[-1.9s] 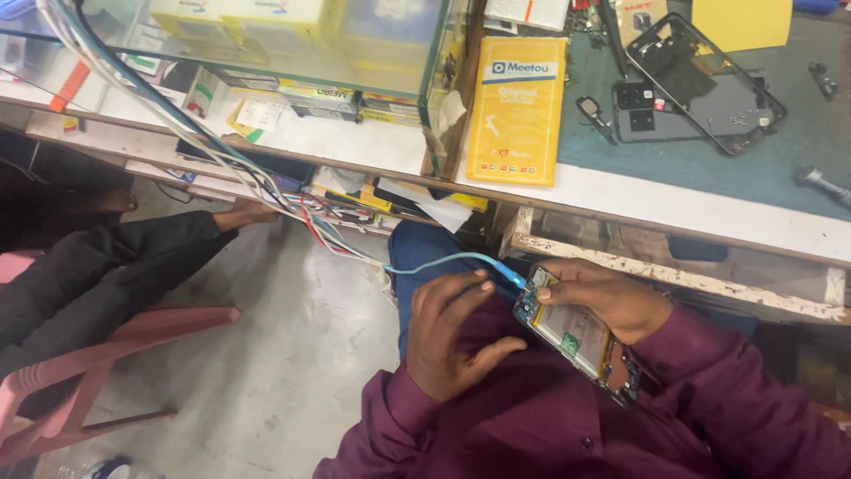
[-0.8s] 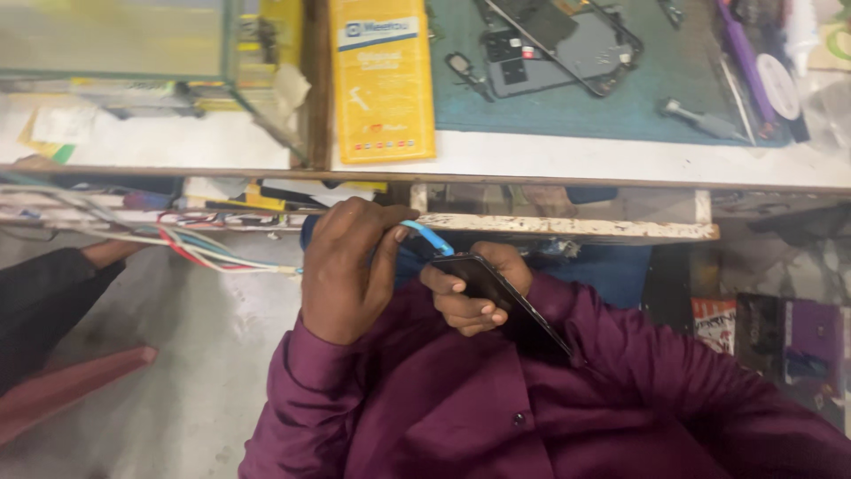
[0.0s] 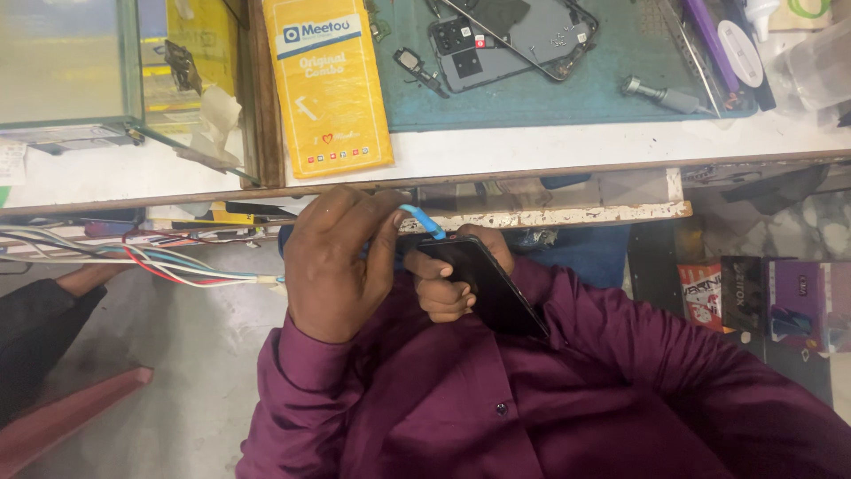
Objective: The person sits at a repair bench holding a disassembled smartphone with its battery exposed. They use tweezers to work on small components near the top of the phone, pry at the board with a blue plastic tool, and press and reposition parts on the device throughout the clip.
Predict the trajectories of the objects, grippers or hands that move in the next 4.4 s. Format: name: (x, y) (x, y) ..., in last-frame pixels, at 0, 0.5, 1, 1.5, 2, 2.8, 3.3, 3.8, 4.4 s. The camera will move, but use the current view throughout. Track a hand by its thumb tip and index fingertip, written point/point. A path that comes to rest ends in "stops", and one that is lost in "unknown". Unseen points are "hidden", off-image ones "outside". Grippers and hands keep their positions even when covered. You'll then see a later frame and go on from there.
blue charging cable: (410, 209) (415, 206) (411, 207) (413, 209) (412, 208) (377, 252) (381, 253) (369, 247) (393, 251)
left hand: (398, 214)/(398, 196) (398, 210)/(403, 193) (394, 212)/(400, 196) (395, 215)/(400, 198) (397, 213)/(400, 198) (355, 267)/(368, 243) (354, 279)/(372, 244) (338, 273)/(356, 233) (363, 279)/(391, 235)
right hand: (460, 237)/(455, 271) (462, 236)/(457, 270) (464, 234)/(455, 271) (468, 233)/(457, 274) (466, 236)/(456, 272) (443, 256)/(415, 237) (436, 261)/(425, 248) (445, 259)/(435, 247) (446, 263)/(440, 243)

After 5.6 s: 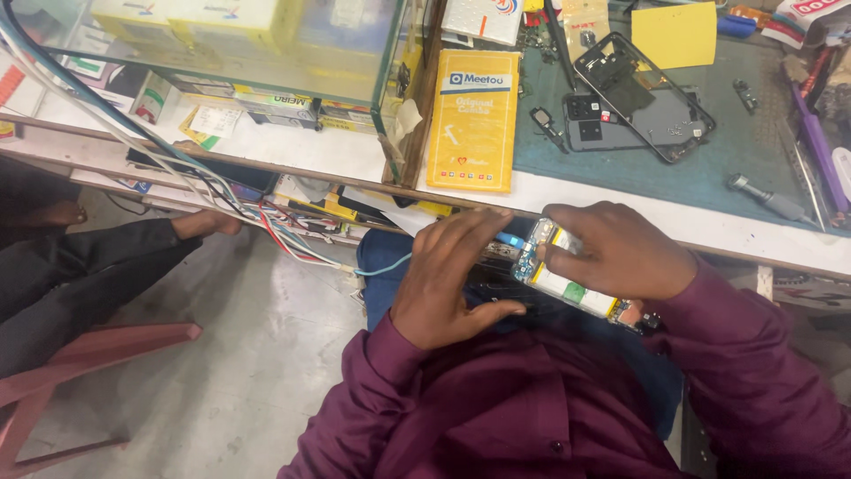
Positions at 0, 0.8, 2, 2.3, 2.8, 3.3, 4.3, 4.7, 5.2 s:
opened smartphone with exposed battery: (580, 277) (584, 240) (585, 241) (586, 242) (583, 240) (586, 239) (580, 366) (620, 362) (633, 304)
blue charging cable: (501, 238) (492, 206) (494, 208) (494, 208) (485, 205) (470, 208) (394, 291) (220, 276) hidden
left hand: (523, 308)/(503, 213) (511, 250)/(494, 177) (519, 259)/(497, 190) (518, 260)/(495, 191) (509, 264)/(473, 192) (405, 215)/(385, 182) (466, 345)/(466, 330) (218, 302)/(216, 282) (481, 375)/(494, 295)
right hand: (548, 259)/(547, 228) (541, 223)/(542, 204) (544, 226)/(546, 205) (543, 226)/(544, 204) (545, 226)/(544, 200) (544, 233)/(548, 209) (535, 350)/(542, 334) (585, 328)/(585, 310) (667, 255)/(644, 243)

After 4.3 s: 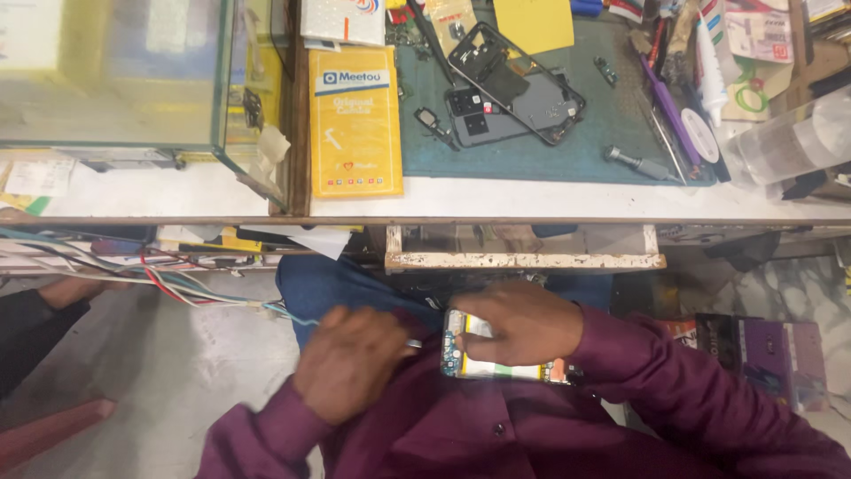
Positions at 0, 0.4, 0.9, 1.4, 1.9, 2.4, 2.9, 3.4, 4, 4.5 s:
opened smartphone with exposed battery: (508, 349) (541, 336) (543, 280) (490, 266) (509, 288) (516, 294) (517, 299) (522, 300) (527, 304) (533, 307)
blue charging cable: (308, 322) (104, 346) hidden hidden hidden hidden hidden hidden hidden hidden
left hand: (398, 357)/(394, 341) (109, 375)/(102, 353) (418, 382)/(417, 298) (444, 288)/(458, 280) (499, 269)/(507, 260) (523, 260)/(509, 264) (521, 264)/(515, 265) (528, 267)/(518, 267) (538, 275)/(516, 285) (544, 280)/(521, 290)
right hand: (465, 345)/(469, 326) (506, 313)/(503, 293) (562, 229)/(542, 220) (539, 253)/(525, 233) (544, 279)/(534, 256) (548, 274)/(538, 252) (543, 274)/(538, 259) (546, 276)/(542, 262) (549, 282)/(547, 272) (549, 283)/(545, 276)

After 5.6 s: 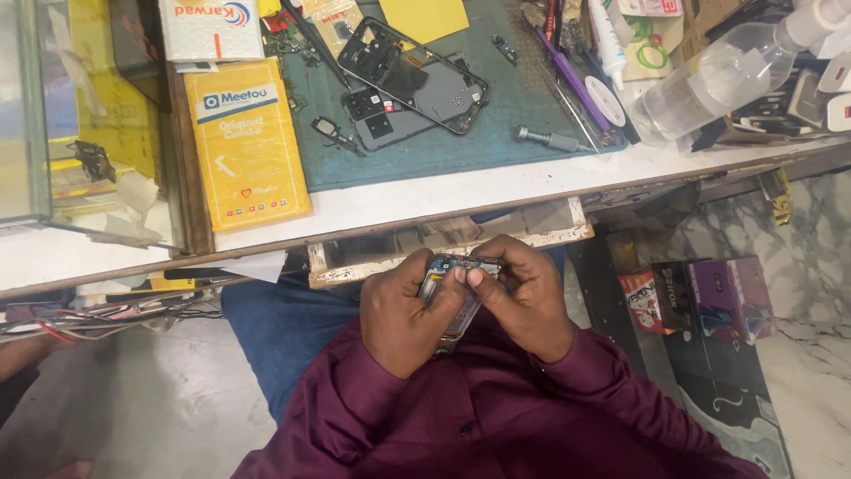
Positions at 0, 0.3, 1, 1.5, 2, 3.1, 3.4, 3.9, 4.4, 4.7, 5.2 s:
left hand: (462, 270)/(444, 282) (465, 273)/(447, 286) (462, 273)/(444, 288) (459, 272)/(438, 283) (462, 276)/(444, 286) (461, 275)/(443, 286) (453, 270)/(435, 282) stops
right hand: (472, 276)/(471, 264) (469, 279)/(464, 267) (465, 278)/(461, 271) (462, 276)/(455, 261) (465, 278)/(461, 275) (461, 278)/(460, 278) (457, 275)/(451, 269) (458, 274)/(449, 256) (463, 276)/(454, 258) (465, 274)/(457, 258) (470, 274)/(462, 254)

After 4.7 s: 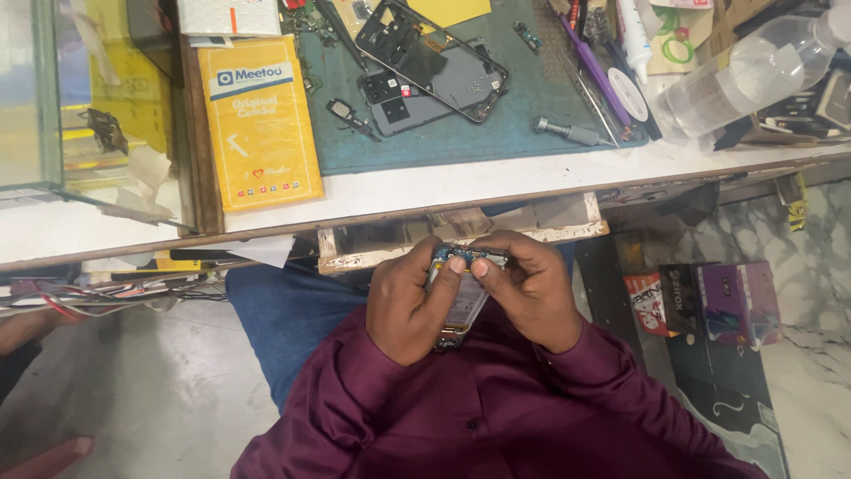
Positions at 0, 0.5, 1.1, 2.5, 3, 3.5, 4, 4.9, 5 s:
left hand: (460, 256)/(453, 268) (463, 256)/(454, 268) (465, 262)/(452, 271) (466, 255)/(450, 271) (462, 256)/(455, 266) (464, 260)/(458, 258) (458, 244)/(459, 231) (461, 253)/(461, 250) (462, 253)/(462, 247)
right hand: (476, 266)/(469, 250) (481, 266)/(474, 246) (478, 266)/(470, 250) (478, 268)/(468, 251) (483, 264)/(474, 251) (484, 253)/(487, 231) (480, 241)/(484, 218) (482, 244)/(479, 235) (484, 242)/(479, 237)

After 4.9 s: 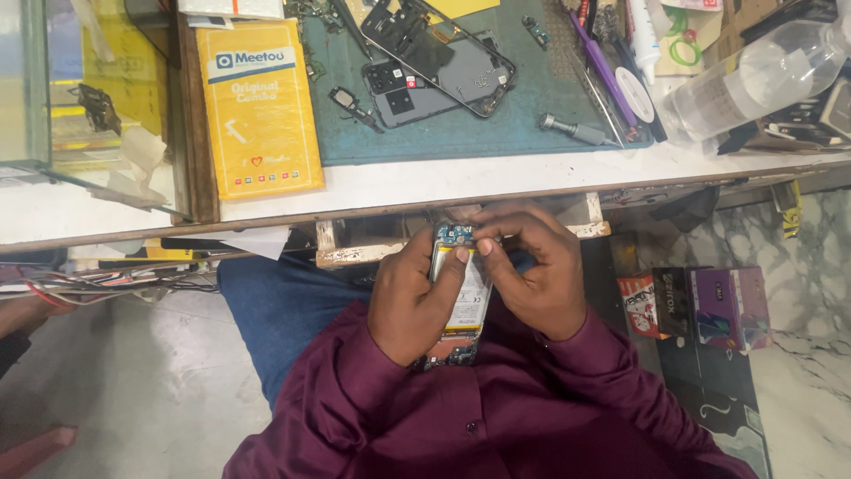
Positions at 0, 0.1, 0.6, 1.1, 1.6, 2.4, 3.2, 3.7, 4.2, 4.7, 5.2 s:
metal tweezers: (604, 112) (604, 112) (604, 112) (589, 75) (585, 242) (557, 262) (561, 264) (558, 269) (535, 221) (510, 241) (520, 249)
small grey screwdriver: (576, 130) (576, 130) (576, 130) (578, 114) (590, 113) stops
left hand: (463, 250)/(462, 247) (464, 250)/(463, 244) (455, 247)/(453, 237) (454, 244)/(457, 235) (466, 249)/(460, 235) (469, 251)/(459, 249) (460, 244)/(463, 246) (457, 238)/(461, 246) (445, 238)/(455, 245) (440, 241)/(453, 239) (468, 267)/(454, 272)
right hand: (484, 242)/(481, 233) (486, 240)/(481, 234) (546, 191)/(546, 179) (607, 99)/(610, 86) (539, 232)/(543, 221) (505, 254)/(510, 245) (506, 255)/(516, 247) (503, 262)/(514, 248) (519, 232)/(503, 220) (477, 250)/(463, 233) (478, 276)/(477, 260)

